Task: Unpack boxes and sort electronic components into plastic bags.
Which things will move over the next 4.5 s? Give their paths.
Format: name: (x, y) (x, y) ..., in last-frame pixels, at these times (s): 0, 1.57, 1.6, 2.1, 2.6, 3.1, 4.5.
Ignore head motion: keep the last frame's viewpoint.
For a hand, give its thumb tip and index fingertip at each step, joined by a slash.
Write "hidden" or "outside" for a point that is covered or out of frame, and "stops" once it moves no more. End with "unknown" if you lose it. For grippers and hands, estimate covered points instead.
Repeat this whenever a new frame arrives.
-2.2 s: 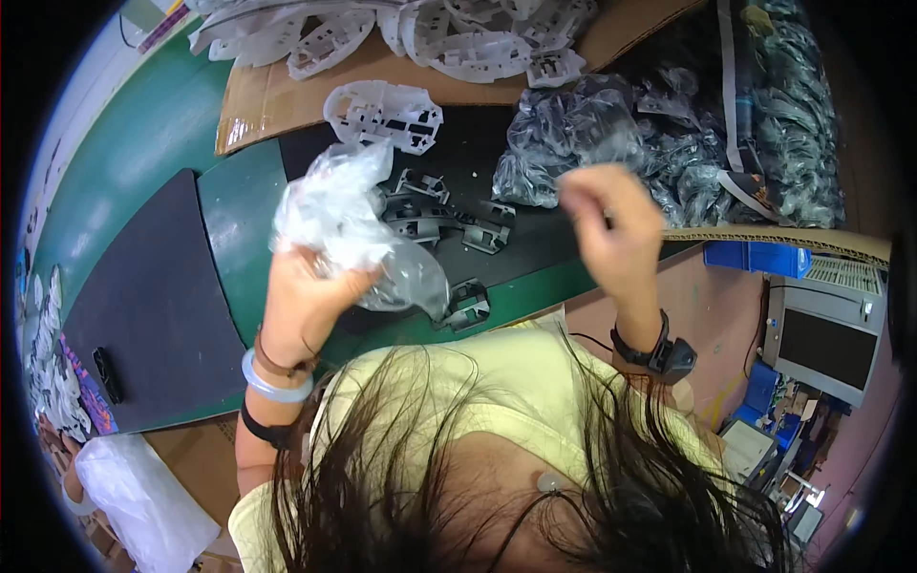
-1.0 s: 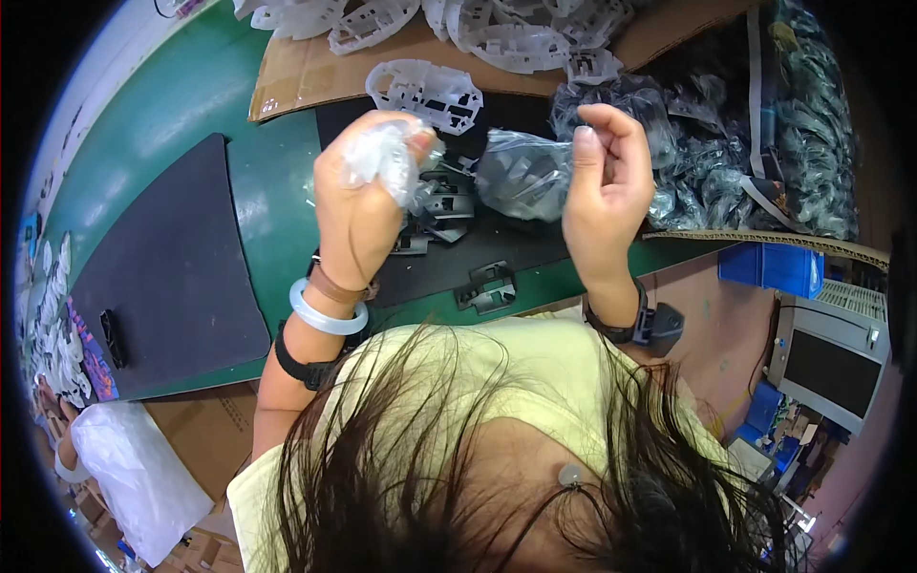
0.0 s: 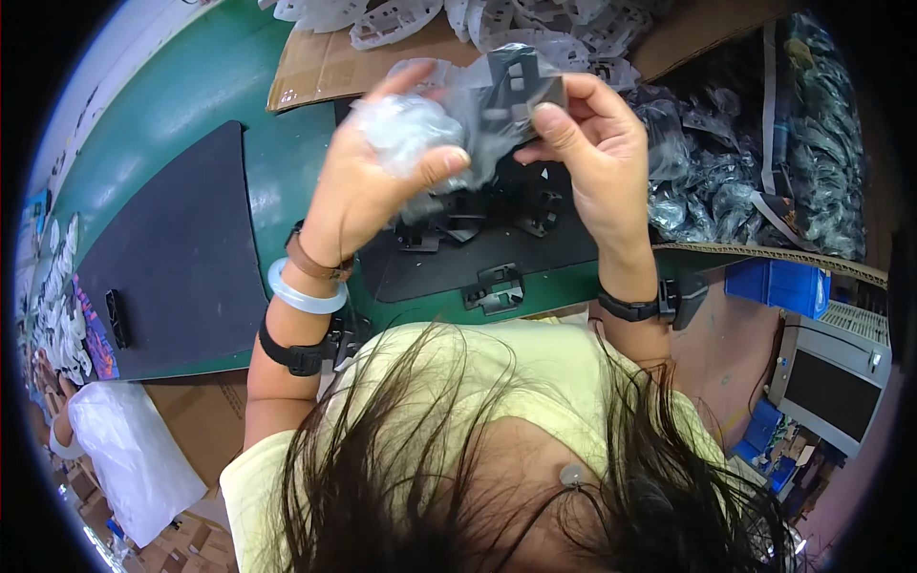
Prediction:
bunch of crumpled clear plastic bags: (408, 140) (466, 192) (463, 192) (399, 200) (336, 170) (456, 150) (379, 154)
clear bag with black plastic part: hidden (530, 171) (529, 175) (496, 156) hidden hidden hidden
clear bag with black plastic part: hidden hidden hidden hidden (602, 134) (584, 125) (490, 141)
left hand: (466, 146)/(447, 91) (505, 203)/(492, 131) (494, 196)/(482, 138) (434, 159)/(428, 145) (393, 152)/(378, 153) (508, 173)/(476, 63) (398, 154)/(403, 136)
right hand: (541, 106)/(531, 93) (554, 123)/(536, 128) (561, 123)/(539, 127) (566, 135)/(565, 128) (604, 162)/(613, 130) (642, 105)/(642, 95) (567, 121)/(575, 116)

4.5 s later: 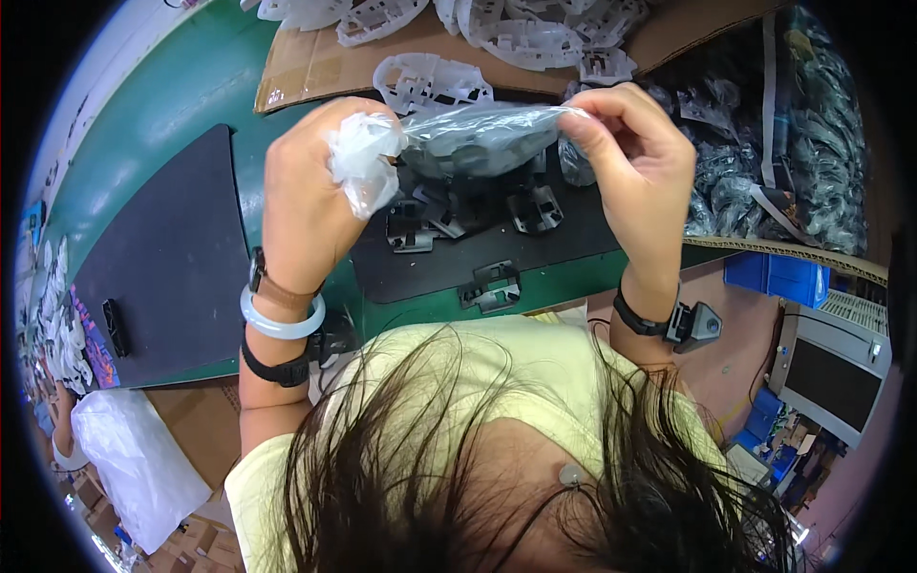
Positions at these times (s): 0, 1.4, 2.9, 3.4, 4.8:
bunch of crumpled clear plastic bags: (365, 158) (362, 191) (462, 137) (425, 161) (318, 192)
clear bag with black plastic part: hidden hidden (591, 114) (505, 141) (483, 161)
left hand: (385, 156)/(389, 138) (408, 156)/(403, 132) (528, 170)/(494, 84) (443, 141)/(440, 113) (389, 152)/(374, 150)
right hand: (561, 116)/(569, 111) (550, 128)/(546, 124) (661, 88)/(656, 63) (535, 129)/(539, 56) (570, 126)/(574, 123)

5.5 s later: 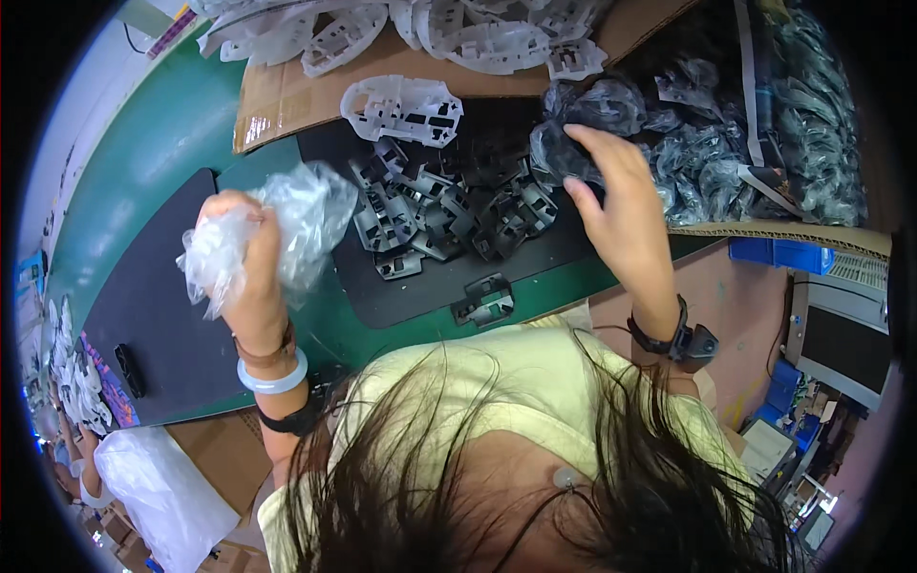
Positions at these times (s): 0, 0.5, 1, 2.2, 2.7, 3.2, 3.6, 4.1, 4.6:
bunch of crumpled clear plastic bags: (265, 233) (302, 214) (376, 165) (371, 176) (332, 188) (371, 209) (315, 211) (300, 230) (361, 159)
clear bag with black plastic part: (562, 149) (563, 144) (506, 112) (476, 166) (480, 157) (451, 156) hidden hidden hidden
left hand: (272, 213)/(269, 209) (326, 189)/(304, 161) (423, 145)/(394, 81) (391, 170)/(390, 149) (375, 176)/(372, 152) (404, 173)/(388, 147) (346, 187)/(306, 157) (317, 206)/(319, 191) (429, 159)/(397, 86)
right hand: (571, 172)/(568, 141) (580, 178)/(582, 157) (567, 101)/(549, 86) (535, 119)/(527, 112) (554, 101)/(547, 85) (495, 153)/(485, 135) (594, 108)/(603, 74) (568, 103)/(577, 97) (641, 75)/(623, 69)

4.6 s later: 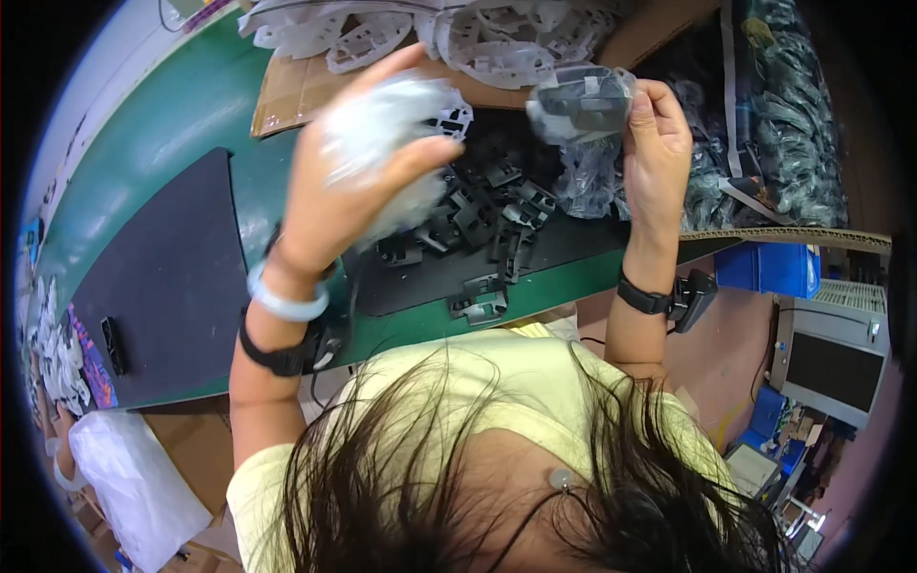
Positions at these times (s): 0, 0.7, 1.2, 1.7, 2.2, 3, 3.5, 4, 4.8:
bunch of crumpled clear plastic bags: (384, 143) (412, 173) (363, 190) (371, 217) (336, 184) (400, 209) (373, 147) (334, 172) (323, 205)
clear bag with black plastic part: (580, 105) (500, 128) (416, 115) (468, 164) (465, 126) (466, 149) (523, 123) hidden hidden
left hand: (447, 148)/(422, 84) (457, 153)/(443, 150) (375, 136)/(387, 137) (401, 165)/(405, 179) (397, 160)/(371, 81) (446, 195)/(430, 193) (432, 118)/(407, 96) (341, 165)/(320, 134) (325, 161)/(331, 140)
right hand: (634, 93)/(619, 88) (542, 101)/(538, 115) (529, 179)/(556, 137) (514, 156)/(513, 150) (568, 122)/(544, 105) (520, 182)/(525, 160) (635, 118)/(643, 104) (626, 147)/(644, 136) (620, 94)/(618, 98)

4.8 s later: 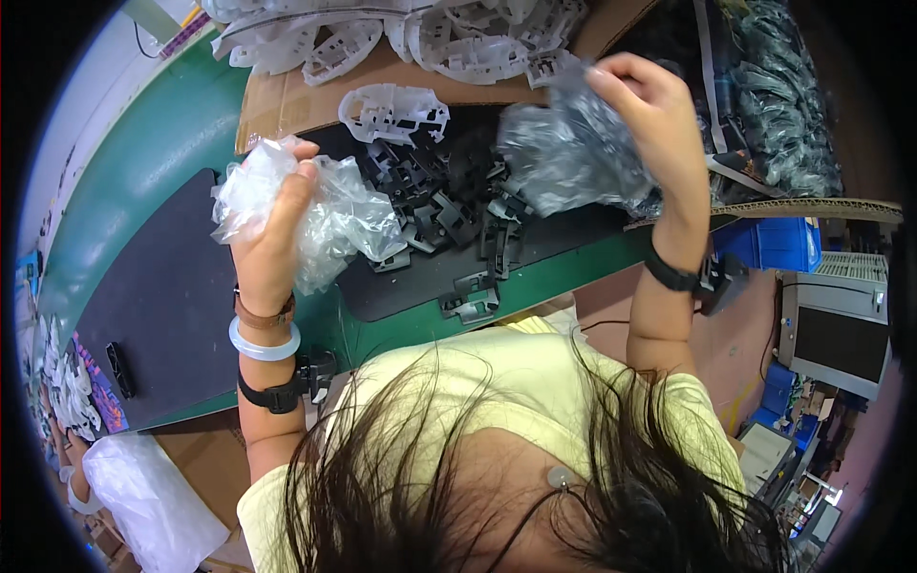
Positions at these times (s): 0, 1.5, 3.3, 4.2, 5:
bunch of crumpled clear plastic bags: (304, 212) (309, 169) (369, 184) (404, 163) (441, 127)
clear bag with black plastic part: hidden (579, 143) (485, 236) (521, 145) (509, 133)
left hand: (302, 169)/(307, 148) (287, 128)/(286, 85) (417, 165)/(423, 170) (416, 136)/(412, 121) (466, 108)/(454, 96)
right hand: (591, 74)/(590, 79) (608, 147)/(605, 136) (500, 147)/(469, 136) (574, 92)/(569, 82) (569, 115)/(571, 108)

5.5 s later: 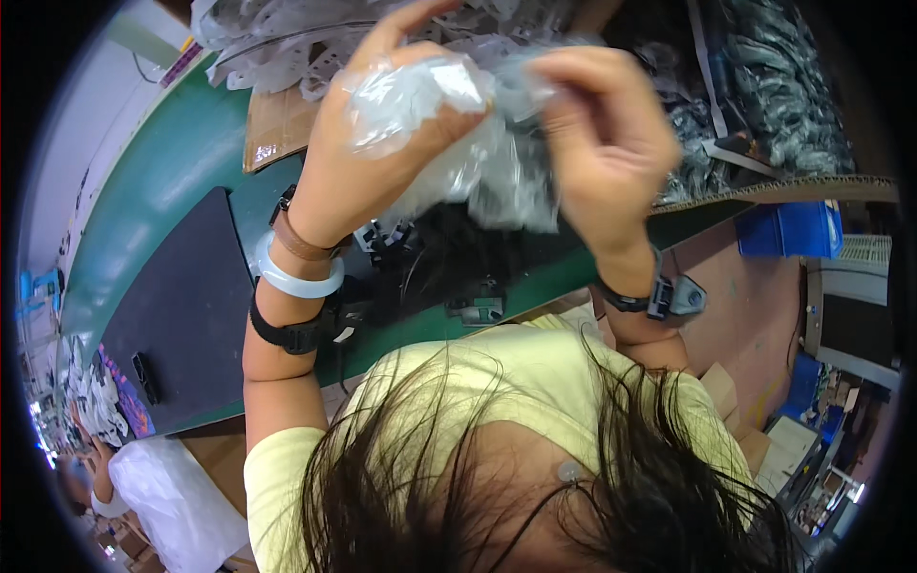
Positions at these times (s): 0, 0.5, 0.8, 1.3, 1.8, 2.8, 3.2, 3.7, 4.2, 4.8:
bunch of crumpled clear plastic bags: (430, 132) (363, 184) (354, 189) (368, 192) (322, 219) (397, 203) (401, 214) (398, 202) (410, 190) (409, 179)
clear bag with black plastic part: (516, 150) (467, 125) (461, 138) (455, 122) hidden hidden hidden hidden hidden hidden
clear bag with black plastic part: hidden hidden hidden hidden (592, 103) (421, 124) (424, 132) (447, 125) (495, 173) (502, 85)
left hand: (470, 106)/(450, 87) (370, 146)/(367, 133) (337, 121)/(345, 121) (361, 156)/(358, 152) (311, 176)/(293, 178) (388, 147)/(397, 138) (383, 158)/(396, 150) (402, 157)/(397, 163) (427, 165)/(414, 148) (443, 161)/(417, 98)
right hand: (536, 91)/(538, 72) (606, 182)/(606, 162) (600, 94)/(606, 80) (511, 100)/(507, 100) (527, 161)/(526, 133) (476, 167)/(480, 150) (462, 141)/(452, 124) (519, 109)/(520, 114) (474, 114)/(461, 102) (563, 42)/(543, 49)

